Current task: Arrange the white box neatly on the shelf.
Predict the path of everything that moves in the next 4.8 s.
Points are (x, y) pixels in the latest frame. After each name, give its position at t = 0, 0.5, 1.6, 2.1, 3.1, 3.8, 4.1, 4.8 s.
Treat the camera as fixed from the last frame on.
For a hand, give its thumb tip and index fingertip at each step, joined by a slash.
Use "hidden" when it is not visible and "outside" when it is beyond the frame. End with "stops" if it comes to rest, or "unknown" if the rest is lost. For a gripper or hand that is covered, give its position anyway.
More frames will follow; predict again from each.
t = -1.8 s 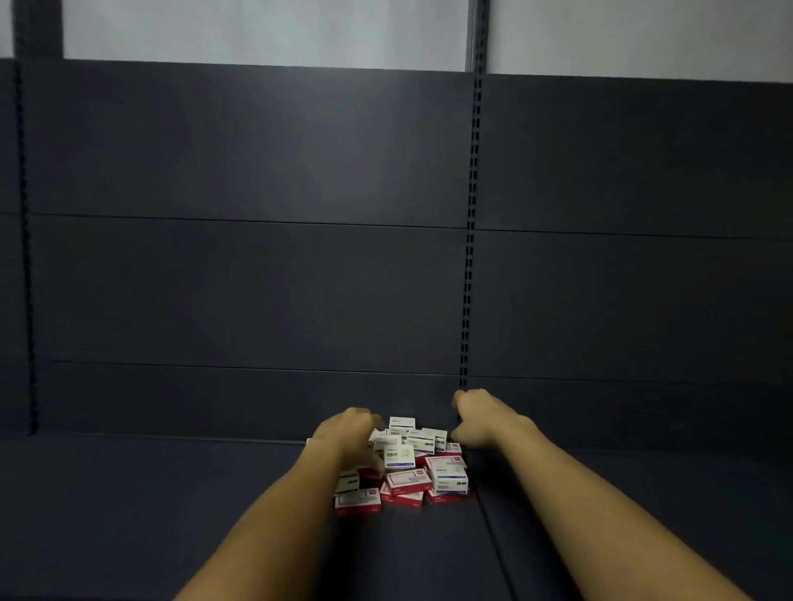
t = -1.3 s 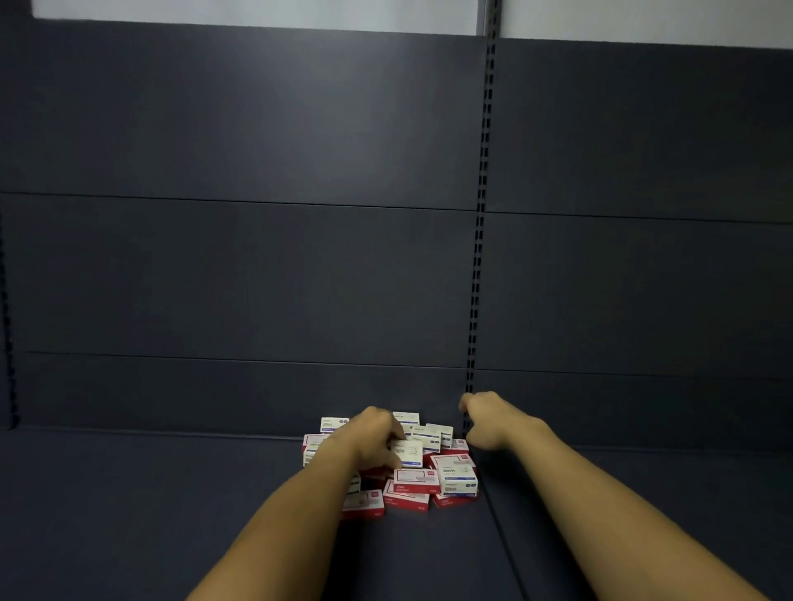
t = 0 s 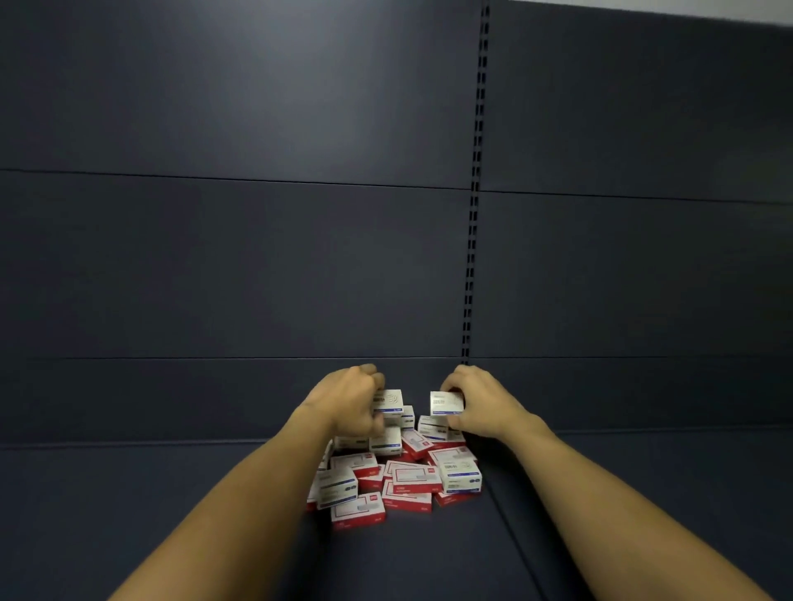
white box with blue stripe: (388, 403) (480, 406) outside outside outside outside outside outside
white box with blue stripe: (446, 403) (553, 422) outside outside outside outside outside outside
left hand: (383, 414)/(380, 393) (471, 413)/(475, 392) outside outside outside outside outside outside/(785, 403)
right hand: (443, 419)/(440, 393) (553, 435)/(551, 408) outside outside outside outside outside outside

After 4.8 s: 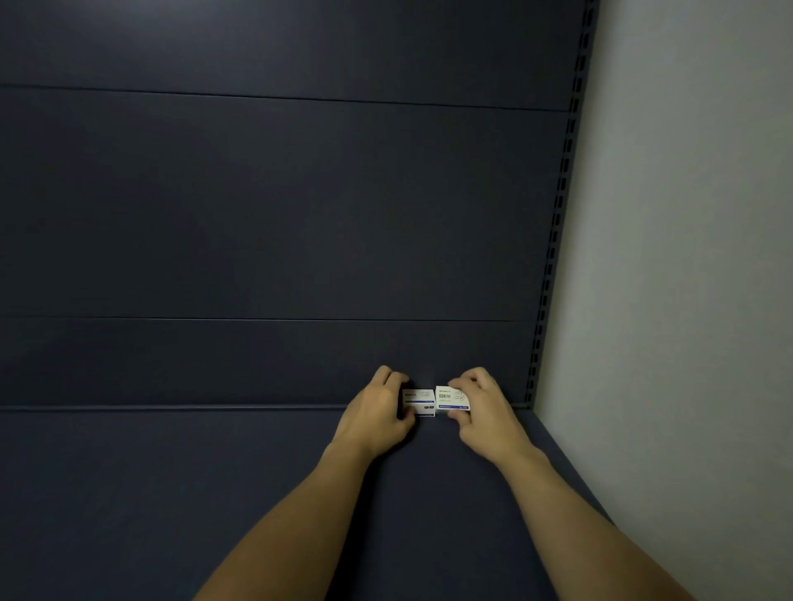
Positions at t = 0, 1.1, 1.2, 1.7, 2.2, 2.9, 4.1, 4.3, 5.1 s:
left hand: (412, 407)/(407, 378) (324, 399)/(314, 380) (303, 404)/(293, 380) (136, 429)/(135, 404) outside outside outside outside outside
right hand: (450, 411)/(449, 381) (429, 405)/(434, 371) (418, 405)/(422, 373) (299, 435)/(303, 402) (120, 480)/(146, 440) outside outside outside outside

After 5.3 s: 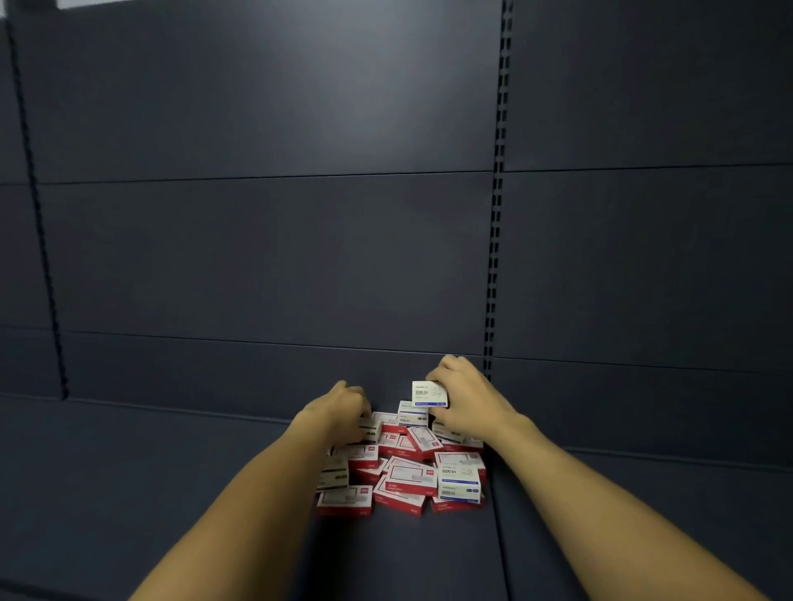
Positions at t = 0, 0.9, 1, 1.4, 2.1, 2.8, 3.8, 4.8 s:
white box with blue stripe: (368, 427) (418, 390) (435, 393) (556, 434) outside outside outside outside
white box with blue stripe: (429, 394) (471, 400) (492, 403) (656, 452) outside outside outside outside
left hand: (365, 428)/(372, 409) (417, 403)/(417, 374) (432, 406)/(434, 378) (547, 445)/(546, 417) outside outside outside outside
right hand: (426, 405)/(423, 379) (475, 412)/(471, 386) (496, 417)/(494, 390) (670, 467)/(657, 436) outside unknown

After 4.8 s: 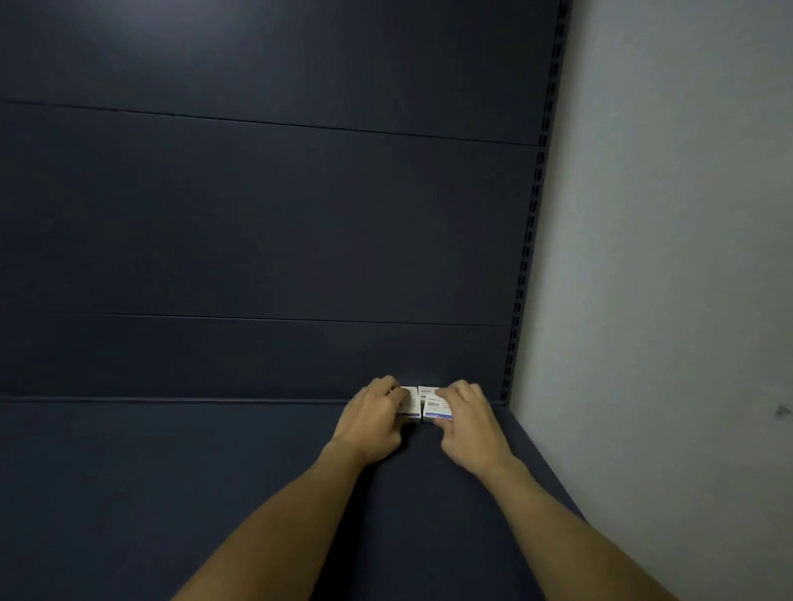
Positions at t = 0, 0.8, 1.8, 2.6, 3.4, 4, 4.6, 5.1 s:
left hand: (402, 418)/(406, 396) (411, 413)/(409, 391) (412, 416)/(409, 388) (278, 406)/(265, 385) outside outside outside outside
right hand: (437, 421)/(435, 392) (444, 414)/(439, 386) (434, 413)/(431, 389) (358, 406)/(365, 374) (67, 454)/(115, 419) outside outside outside

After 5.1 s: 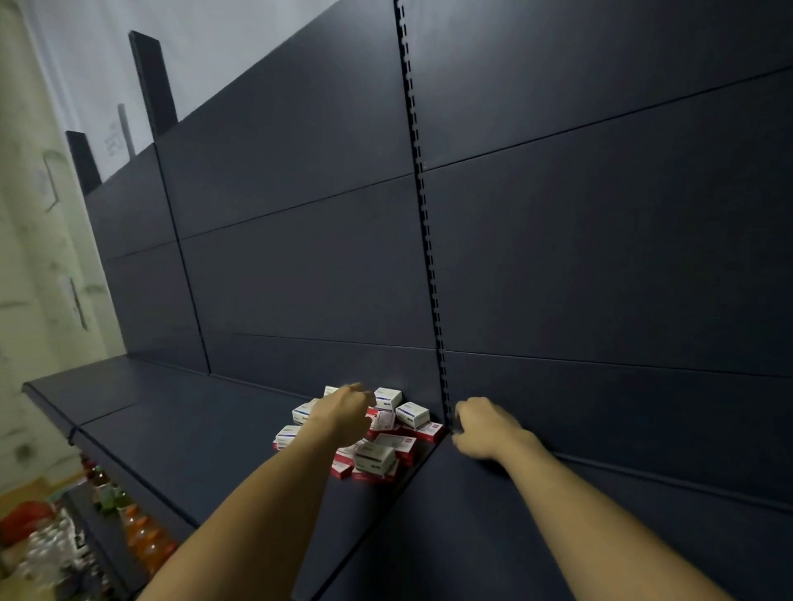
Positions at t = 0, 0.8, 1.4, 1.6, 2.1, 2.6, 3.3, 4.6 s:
white box with blue stripe: (388, 398) (388, 398) (380, 397) (365, 390) (361, 393) (428, 402) (618, 500) hidden
white box with blue stripe: (413, 415) (413, 415) (409, 413) (408, 412) (413, 399) (489, 423) outside hidden
left hand: (362, 416)/(370, 404) (377, 406)/(387, 378) (380, 406)/(381, 386) (364, 398)/(367, 378) (361, 400)/(362, 380) (421, 412)/(426, 387) (613, 520)/(615, 479) unknown
right hand: (456, 431)/(462, 418) (429, 421)/(435, 406) (398, 416)/(416, 396) (401, 420)/(416, 399) (405, 406)/(412, 387) (481, 436)/(481, 409) outside unknown

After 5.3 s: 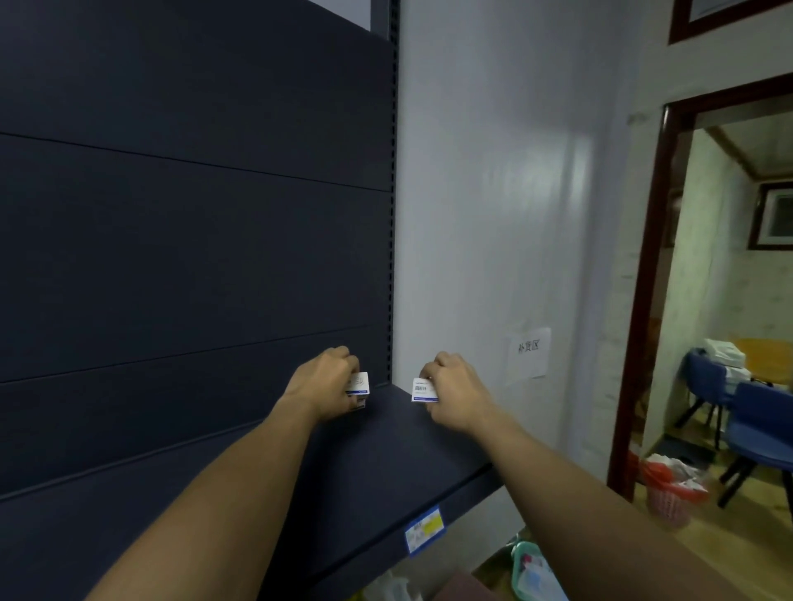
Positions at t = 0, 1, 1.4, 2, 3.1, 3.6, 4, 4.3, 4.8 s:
white box with blue stripe: (358, 384) (329, 397) (340, 409) stops
white box with blue stripe: (424, 390) (376, 394) (359, 400) (365, 402) (362, 406) stops
left hand: (363, 395)/(355, 375) (334, 406)/(326, 386) (351, 417)/(339, 404) (344, 421)/(332, 404) (342, 415)/(328, 403) (277, 435)/(249, 420) (188, 495)/(144, 460) (90, 542)/(36, 512) outside
right hand: (430, 399)/(422, 377) (376, 403)/(366, 382) (362, 409)/(351, 386) (364, 411)/(356, 383) (361, 415)/(352, 387) (351, 414)/(337, 383) (300, 450)/(285, 414) (225, 485)/(217, 448) (51, 582)/(67, 505)

